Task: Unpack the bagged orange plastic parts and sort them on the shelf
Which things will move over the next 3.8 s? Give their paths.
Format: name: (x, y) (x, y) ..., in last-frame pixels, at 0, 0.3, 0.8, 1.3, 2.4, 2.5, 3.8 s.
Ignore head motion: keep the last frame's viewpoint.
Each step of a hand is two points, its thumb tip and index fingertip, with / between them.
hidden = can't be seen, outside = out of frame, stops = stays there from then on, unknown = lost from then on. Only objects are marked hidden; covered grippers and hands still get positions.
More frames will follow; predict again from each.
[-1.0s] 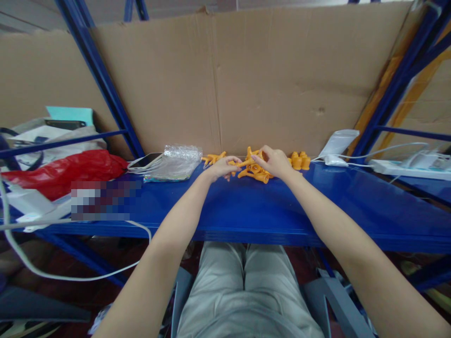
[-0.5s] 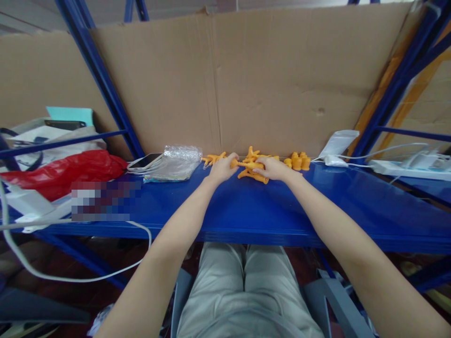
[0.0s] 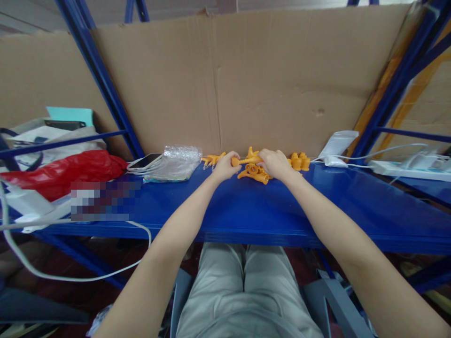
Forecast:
orange T-shaped plastic handle: (237, 162) (237, 163) (249, 157) (245, 162) (239, 161) (239, 162) (235, 166)
orange bell-shaped plastic cap: (257, 159) (257, 160) (261, 164) (260, 163) (258, 160) (258, 161) (305, 153)
left hand: (239, 167)/(239, 160) (239, 168)/(240, 163) (245, 166)/(250, 158) (247, 166)/(249, 159) (238, 165)/(239, 158) (239, 165)/(240, 159) (236, 169)/(236, 164)
right hand: (258, 162)/(258, 158) (259, 165)/(257, 161) (259, 166)/(259, 166) (262, 164)/(262, 163) (254, 163)/(254, 158) (254, 163)/(255, 159) (298, 154)/(302, 153)

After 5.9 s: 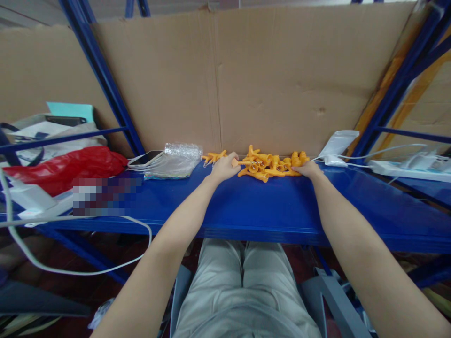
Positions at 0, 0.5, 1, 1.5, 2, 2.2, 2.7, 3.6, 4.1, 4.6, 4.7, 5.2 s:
orange T-shaped plastic handle: (235, 162) (235, 162) (240, 161) (245, 162) (260, 146) (260, 148) (261, 147) (227, 150) (227, 150) (222, 155) stops
orange T-shaped plastic handle: hidden hidden hidden hidden hidden hidden hidden (257, 156) (257, 156) (258, 156) (259, 153) (251, 144)
orange bell-shaped plastic cap: hidden hidden hidden hidden hidden hidden hidden (269, 161) (269, 161) (270, 160) (271, 156) (267, 151)
left hand: (236, 167)/(238, 161) (237, 166)/(238, 161) (238, 163)/(244, 154) (243, 166)/(250, 152) (258, 172)/(255, 173) (258, 174)/(257, 176) (254, 172)/(257, 174) (227, 159)/(229, 161) (227, 166)/(227, 164) (226, 163)/(227, 164) (226, 162)/(227, 160) (239, 163)/(243, 147)

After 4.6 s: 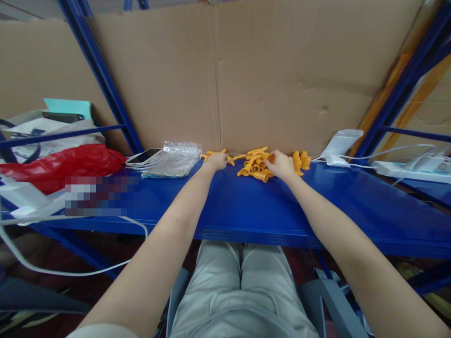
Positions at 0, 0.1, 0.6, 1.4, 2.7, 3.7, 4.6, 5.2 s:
orange T-shaped plastic handle: (258, 155) (260, 152) (252, 143) (241, 163) (240, 157) (244, 156) (243, 166) (247, 158)
orange bell-shaped plastic cap: (271, 160) (272, 155) (268, 151) (259, 164) (261, 162) (258, 164) stops
left hand: (225, 162)/(226, 163) (225, 161)/(227, 159) (239, 162)/(243, 146) (234, 165)/(240, 158) (239, 162)/(242, 154) (242, 163)/(248, 159) (243, 171)/(246, 169) (244, 165)/(251, 162)
right hand: (266, 159)/(268, 157) (266, 157)/(269, 154) (264, 154)/(262, 146) (256, 167)/(253, 162) (257, 166)/(254, 162) (256, 166)/(256, 166) (258, 167)/(259, 166) (254, 165)/(257, 165)

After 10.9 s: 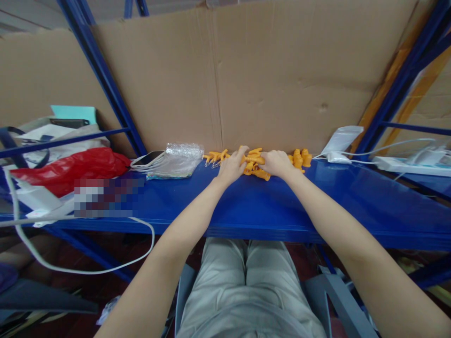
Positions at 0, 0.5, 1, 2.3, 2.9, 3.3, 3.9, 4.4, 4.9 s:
left hand: (243, 162)/(248, 150) (243, 167)/(247, 157) (243, 168)/(248, 158) (242, 169)/(248, 162) (243, 169)/(246, 165) (241, 167)/(244, 164) stops

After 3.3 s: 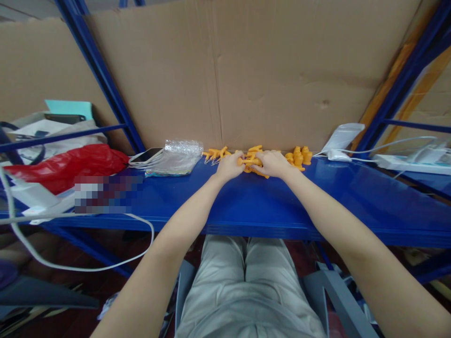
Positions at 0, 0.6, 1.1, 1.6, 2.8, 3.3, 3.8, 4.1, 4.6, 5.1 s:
orange T-shaped plastic handle: (242, 161) (242, 160) (241, 159) (238, 158) (241, 163) (241, 163) (242, 163) (243, 165) (244, 161) (260, 138)
orange bell-shaped plastic cap: (257, 161) (258, 159) (258, 159) (263, 152) (313, 150) hidden hidden hidden (309, 159) (309, 159)
left hand: (241, 165)/(244, 161) (242, 164)/(243, 161) (241, 164)/(242, 160) (243, 162)/(241, 160) (243, 166)/(243, 164) (243, 167)/(243, 164) (243, 167)/(244, 164) (244, 168)/(246, 166) (243, 166)/(252, 155) (252, 160)/(255, 155)
right hand: (253, 164)/(257, 159) (256, 161)/(255, 158) (254, 162)/(255, 159) (261, 155)/(260, 151) (305, 152)/(313, 153) unknown

